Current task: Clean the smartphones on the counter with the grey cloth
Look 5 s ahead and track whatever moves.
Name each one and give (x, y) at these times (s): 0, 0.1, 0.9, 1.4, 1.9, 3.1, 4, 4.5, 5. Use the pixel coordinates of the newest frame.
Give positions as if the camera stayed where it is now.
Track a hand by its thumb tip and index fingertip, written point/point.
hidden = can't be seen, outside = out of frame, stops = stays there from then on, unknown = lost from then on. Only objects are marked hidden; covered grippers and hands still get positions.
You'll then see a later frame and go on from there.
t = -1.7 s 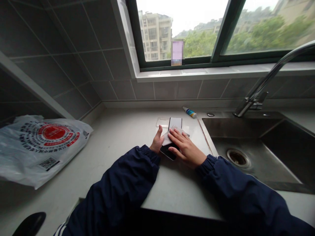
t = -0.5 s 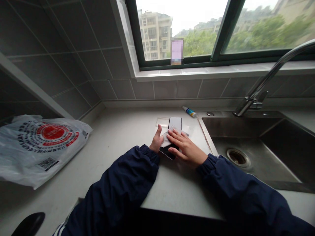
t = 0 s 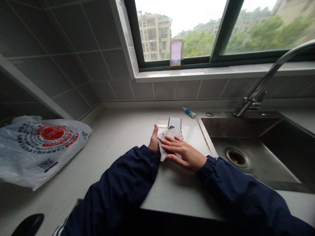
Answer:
grey cloth: (169, 143) (169, 143) (174, 131) (171, 138) (169, 142) (175, 130) (175, 129) (174, 136) (168, 144)
right hand: (167, 157)/(158, 146) (167, 157)/(158, 146) (172, 142)/(170, 128) (167, 153)/(162, 139) (167, 160)/(158, 145) (173, 142)/(171, 128) (172, 141)/(172, 127) (167, 152)/(164, 135) (166, 163)/(157, 150)

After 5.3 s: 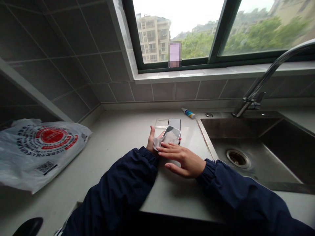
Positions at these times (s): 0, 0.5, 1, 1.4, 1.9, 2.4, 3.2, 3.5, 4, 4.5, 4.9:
grey cloth: (165, 142) (170, 141) (175, 133) (174, 135) (174, 136) (173, 136) (171, 137) (171, 136) (173, 139) stops
left hand: (152, 126)/(175, 131) (155, 127)/(176, 131) (157, 127)/(179, 131) (157, 127)/(178, 130) (166, 134)/(175, 133) unknown
right hand: (166, 166)/(156, 155) (167, 153)/(160, 141) (173, 142)/(171, 130) (172, 144)/(168, 134) (173, 144)/(169, 146) (175, 144)/(171, 146) (176, 140)/(178, 142) (179, 136)/(183, 144) (172, 145)/(167, 135) (171, 149)/(167, 132) (170, 151)/(166, 134)

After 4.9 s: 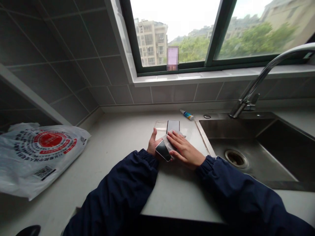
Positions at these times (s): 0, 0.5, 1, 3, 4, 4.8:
grey cloth: (173, 142) (174, 142) (175, 141) (167, 144) (172, 143) (170, 142)
right hand: (170, 153)/(166, 136) (171, 148)/(169, 131) (171, 146)/(170, 130) (164, 165)/(156, 146) (170, 147)/(170, 132) (165, 159)/(161, 140)

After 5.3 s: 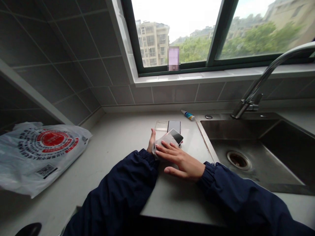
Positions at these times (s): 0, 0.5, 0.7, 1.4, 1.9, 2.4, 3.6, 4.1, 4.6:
grey cloth: (164, 146) (165, 145) (169, 145) (176, 141) (174, 138) (172, 137) (163, 146) (170, 139) (167, 142)
right hand: (164, 172)/(154, 151) (164, 165)/(156, 147) (166, 158)/(159, 141) (173, 143)/(172, 130) (174, 142)/(174, 129) (172, 145)/(171, 132) (169, 159)/(158, 148) (172, 147)/(167, 135) (169, 156)/(162, 142)

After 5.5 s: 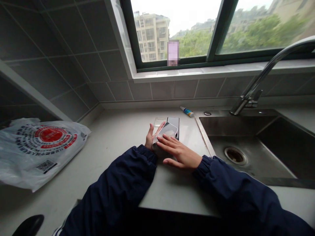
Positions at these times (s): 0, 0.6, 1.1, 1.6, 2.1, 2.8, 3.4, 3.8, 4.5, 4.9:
pink smartphone with black screen: (166, 136) (166, 137) (164, 135) (167, 136) (168, 140) (167, 141) (168, 142) (168, 143) (165, 136) (162, 133)
grey cloth: (163, 143) (167, 139) (163, 143) (165, 140) (171, 136) (169, 139) (168, 140) (172, 135) (171, 131) (162, 142)
left hand: (151, 123)/(166, 122) (154, 125)/(167, 122) (152, 124)/(170, 126) (153, 125)/(171, 130) (159, 126)/(174, 127) (159, 127)/(176, 129) (160, 126)/(176, 129) (161, 127)/(177, 130) (155, 124)/(171, 125) (151, 122)/(169, 124)
right hand: (163, 163)/(155, 143) (168, 145)/(164, 132) (165, 158)/(158, 143) (163, 155)/(158, 138) (169, 142)/(169, 126) (166, 150)/(162, 134) (168, 143)/(165, 130) (172, 138)/(172, 125) (170, 140)/(168, 129) (166, 153)/(158, 142)

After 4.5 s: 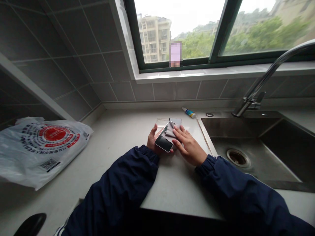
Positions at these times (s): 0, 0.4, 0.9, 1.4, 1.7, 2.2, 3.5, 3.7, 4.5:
pink smartphone with black screen: (167, 137) (164, 134) (166, 134) (168, 134) (169, 134) (170, 128) (166, 129) (162, 127) (161, 126)
grey cloth: (173, 132) (165, 142) (164, 144) (164, 143) (166, 140) (172, 130) (180, 144) (179, 143) (170, 134)
left hand: (157, 124)/(173, 125) (153, 122)/(171, 124) (154, 123)/(171, 125) (155, 123)/(172, 125) (157, 124)/(172, 125) (156, 123)/(166, 121) (170, 134)/(168, 123) (162, 127)/(166, 122) (161, 124)/(166, 124)
right hand: (172, 141)/(170, 129) (168, 153)/(161, 142) (164, 163)/(156, 145) (165, 157)/(159, 140) (169, 152)/(165, 134) (177, 140)/(173, 128) (181, 131)/(175, 130) (183, 131)/(178, 130) (176, 141)/(168, 133)

